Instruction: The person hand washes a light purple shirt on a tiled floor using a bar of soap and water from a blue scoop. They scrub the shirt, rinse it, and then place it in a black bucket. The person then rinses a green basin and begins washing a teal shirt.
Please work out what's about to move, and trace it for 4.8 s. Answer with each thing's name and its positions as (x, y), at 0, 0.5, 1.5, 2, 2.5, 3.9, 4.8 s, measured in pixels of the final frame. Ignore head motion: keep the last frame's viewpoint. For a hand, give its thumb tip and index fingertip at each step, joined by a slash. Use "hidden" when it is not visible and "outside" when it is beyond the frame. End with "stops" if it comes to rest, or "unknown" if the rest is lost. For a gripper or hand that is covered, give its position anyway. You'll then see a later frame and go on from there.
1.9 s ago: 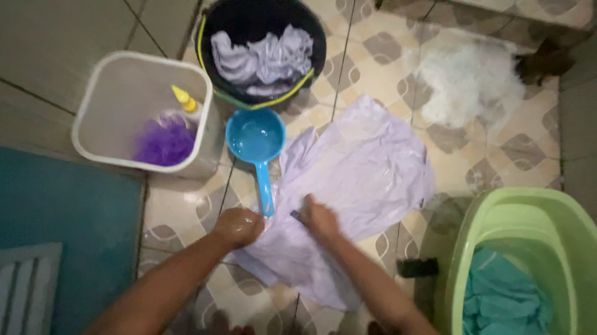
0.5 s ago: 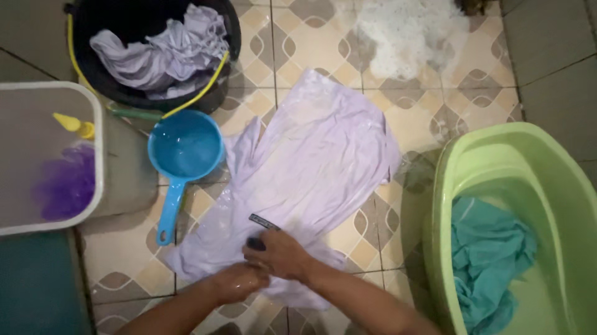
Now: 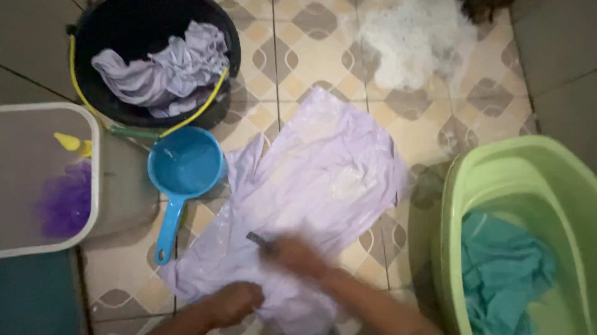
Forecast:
black scrub brush: (272, 248) (311, 197) (340, 147) (287, 156) (238, 211) (231, 222) (221, 229)
left hand: (254, 308)/(256, 305) (247, 310)/(249, 305) (244, 311)/(265, 258) (239, 315)/(248, 245) (237, 311)/(251, 238) (236, 295)/(250, 240) (241, 312)/(251, 249)
right hand: (281, 221)/(281, 214) (310, 197)/(317, 198) (326, 154)/(331, 157) (288, 176)/(288, 174) (259, 186)/(265, 181) (251, 198)/(251, 193) (239, 213)/(245, 205)

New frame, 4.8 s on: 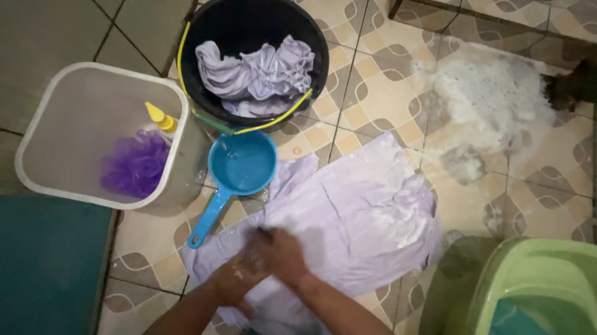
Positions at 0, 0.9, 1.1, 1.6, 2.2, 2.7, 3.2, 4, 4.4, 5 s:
light purple shirt: (326, 223) (322, 234) (326, 231) (332, 232) (322, 231) (331, 228) (333, 225) (319, 228) (318, 226) (326, 237)
black scrub brush: (267, 237) (292, 268) (424, 219) (445, 222) (337, 218) (296, 227) (277, 219) (347, 173) (382, 173) (261, 234)
left hand: (250, 320)/(278, 262) (293, 259)/(281, 227) (296, 286)/(293, 232) (283, 307)/(293, 234) (278, 300)/(284, 222) (279, 293)/(275, 218) (281, 289)/(270, 220) (281, 286)/(271, 213) (250, 256)/(221, 227) (238, 260)/(226, 229)
right hand: (278, 223)/(284, 217) (326, 224)/(334, 222) (393, 222)/(400, 214) (422, 216)/(428, 213) (351, 217)/(353, 210) (322, 213)/(326, 205) (317, 191)/(322, 186) (331, 187)/(334, 177) (362, 174)/(364, 175) (290, 218)/(293, 208)

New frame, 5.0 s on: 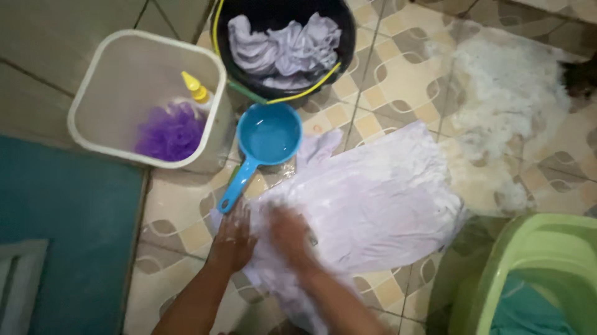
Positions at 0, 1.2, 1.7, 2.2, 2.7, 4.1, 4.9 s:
light purple shirt: (340, 214) (338, 207) (337, 216) (331, 214) (339, 219) (354, 213) (371, 212)
black scrub brush: (277, 213) (448, 205) (398, 184) (342, 163) (399, 148) (443, 284) (443, 284)
left hand: (257, 235)/(245, 206) (279, 308)/(305, 294) (272, 323)/(302, 301) (280, 318)/(308, 287) (280, 300)/(308, 274) (299, 270)/(300, 254) (262, 232)/(271, 226)
right hand: (304, 198)/(307, 188) (407, 203)/(412, 198) (371, 188)/(374, 184) (330, 176)/(336, 177) (376, 169)/(380, 166) (439, 250)/(449, 248) (562, 205)/(563, 207)

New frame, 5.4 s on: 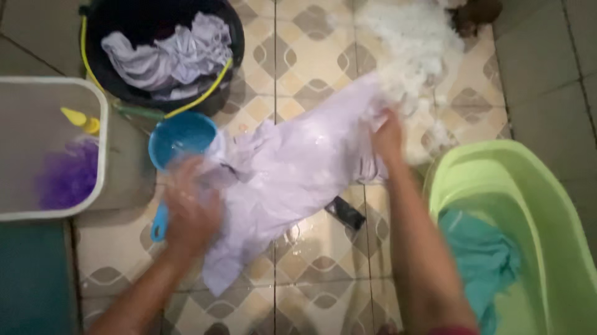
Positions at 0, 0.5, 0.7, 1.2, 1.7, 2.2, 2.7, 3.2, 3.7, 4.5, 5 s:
light purple shirt: (289, 172) (284, 168) (291, 169) (294, 163) (290, 172) (286, 168) (291, 179) (299, 170) (298, 174) (301, 160) (301, 168)
green bar of soap: (179, 193) (179, 193) (179, 193) (179, 193) (212, 204) (246, 214) (340, 171) (385, 144) (368, 125) (279, 181) (206, 226)
left hand: (223, 193)/(211, 165) (254, 240)/(264, 222) (249, 233)/(228, 187) (236, 210)/(221, 179) (187, 200)/(186, 189) (234, 216)/(241, 211) (266, 270)/(245, 205) (260, 270)/(242, 205) (256, 273)/(235, 207) (257, 268)/(235, 202) (202, 220)/(211, 213)
right hand: (371, 120)/(383, 110) (328, 210)/(339, 192) (307, 206)/(319, 175) (253, 219)/(237, 194) (241, 212)/(231, 198) (255, 209)/(254, 200) (332, 184)/(334, 175) (357, 157)/(361, 155) (347, 130)/(351, 136) (267, 187)/(262, 179) (205, 228)/(213, 218)

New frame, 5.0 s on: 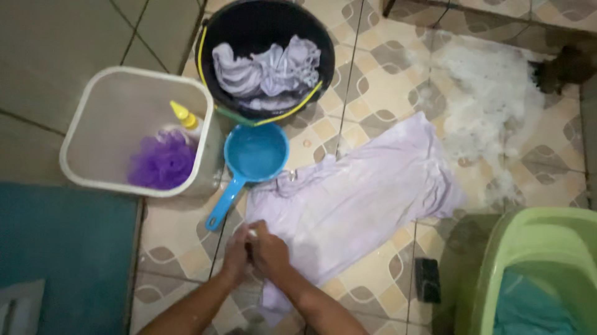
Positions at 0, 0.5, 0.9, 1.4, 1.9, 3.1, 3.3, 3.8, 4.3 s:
black scrub brush: (427, 280) (427, 280) (407, 267) (334, 232) (320, 247) (397, 197) (286, 268) (279, 232) (298, 200)
green bar of soap: (251, 235) (245, 212) (240, 192) stops
blue water scoop: (255, 156) (255, 156) (278, 161) (282, 166) (251, 153) stops
left hand: (245, 227)/(253, 222) (198, 198)/(213, 197) (265, 195)/(258, 197) (266, 199)/(255, 195) (297, 282)/(279, 231) (287, 294)/(272, 222) (285, 284)/(274, 220) (287, 292)/(261, 221) (288, 291)/(264, 224)
right hand: (249, 237)/(258, 228) (340, 241)/(345, 231) (392, 250)/(410, 241) (335, 207)/(333, 207) (316, 251)/(322, 248) (372, 207)/(375, 201) (318, 241)/(316, 234) (292, 223)/(293, 218) (312, 194)/(309, 188)

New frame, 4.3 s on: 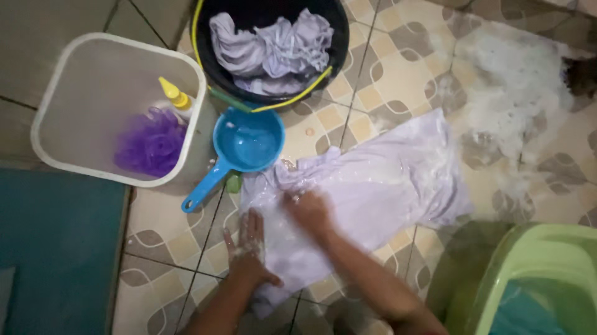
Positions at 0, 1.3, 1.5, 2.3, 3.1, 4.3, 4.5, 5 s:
light purple shirt: (350, 195) (337, 199) (337, 202) (348, 187) (353, 191) (338, 195) (347, 191) (342, 206)
black scrub brush: (295, 198) (325, 250) (464, 202) (335, 189) (322, 183) (385, 134) (315, 200) (305, 273)
left hand: (278, 291)/(257, 221) (322, 240)/(301, 206) (302, 227)/(291, 199) (292, 219)/(290, 193) (289, 217)/(286, 190) (283, 217)/(275, 189) (298, 269)/(283, 220) (274, 311)/(267, 236)
right hand: (309, 192)/(307, 185) (355, 219)/(357, 212) (426, 203)/(429, 197) (332, 193)/(329, 186) (323, 185)/(323, 176) (365, 147)/(371, 134) (306, 203)/(306, 192) (332, 242)/(332, 227)

